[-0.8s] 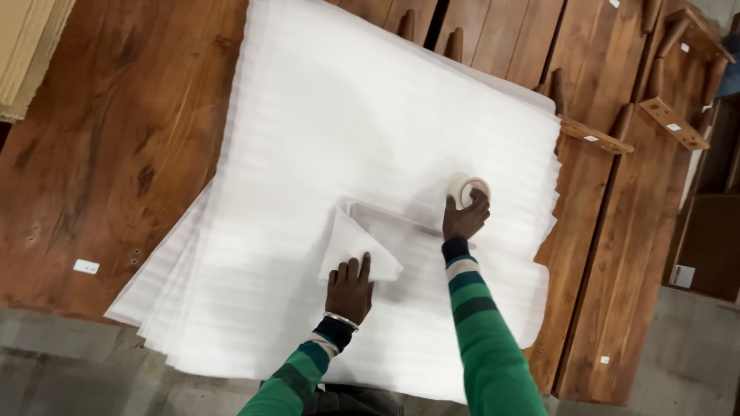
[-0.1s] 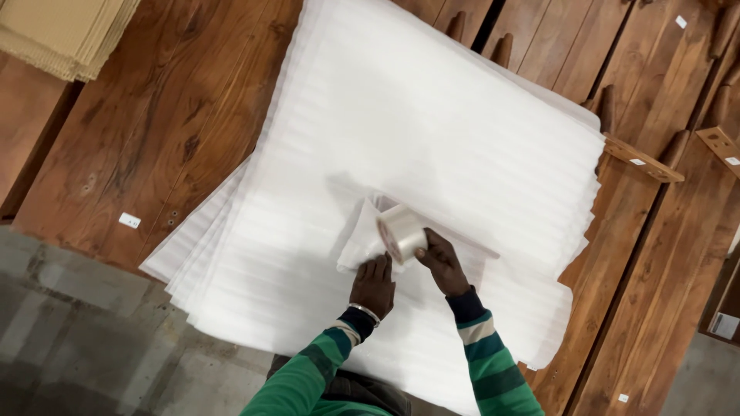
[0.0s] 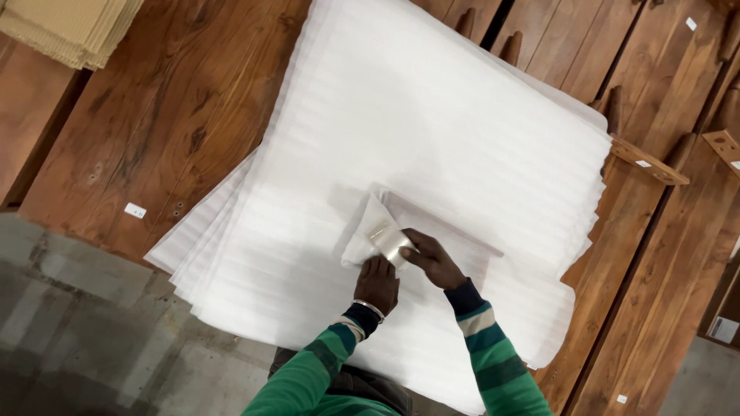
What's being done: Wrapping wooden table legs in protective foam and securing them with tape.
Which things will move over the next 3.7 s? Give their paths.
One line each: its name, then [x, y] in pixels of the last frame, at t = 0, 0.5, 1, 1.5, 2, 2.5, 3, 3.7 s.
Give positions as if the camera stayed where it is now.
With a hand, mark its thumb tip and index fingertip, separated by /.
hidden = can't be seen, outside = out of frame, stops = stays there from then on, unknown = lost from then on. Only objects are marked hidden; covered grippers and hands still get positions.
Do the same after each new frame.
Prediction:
roll of clear tape: [391, 243] [380, 244] [381, 243] [415, 264] [480, 283] [454, 292] stops
white foam sheet wrapped around a wooden leg: [445, 243] [439, 244] [439, 244] [439, 244] [460, 268] [458, 280] [456, 275] [451, 269]
left hand: [397, 281]/[388, 265] [360, 235]/[351, 222] [361, 224]/[357, 229] [353, 234]/[346, 218] [413, 263]/[397, 230] [495, 331]/[501, 315] [479, 290]/[479, 290] [493, 301]/[497, 293]
right hand: [402, 250]/[395, 233] [381, 244]/[380, 227] [380, 249]/[386, 235] [404, 266]/[416, 248] [464, 308]/[471, 293] [506, 304]/[535, 278] [501, 335]/[504, 318] [484, 310]/[498, 325]

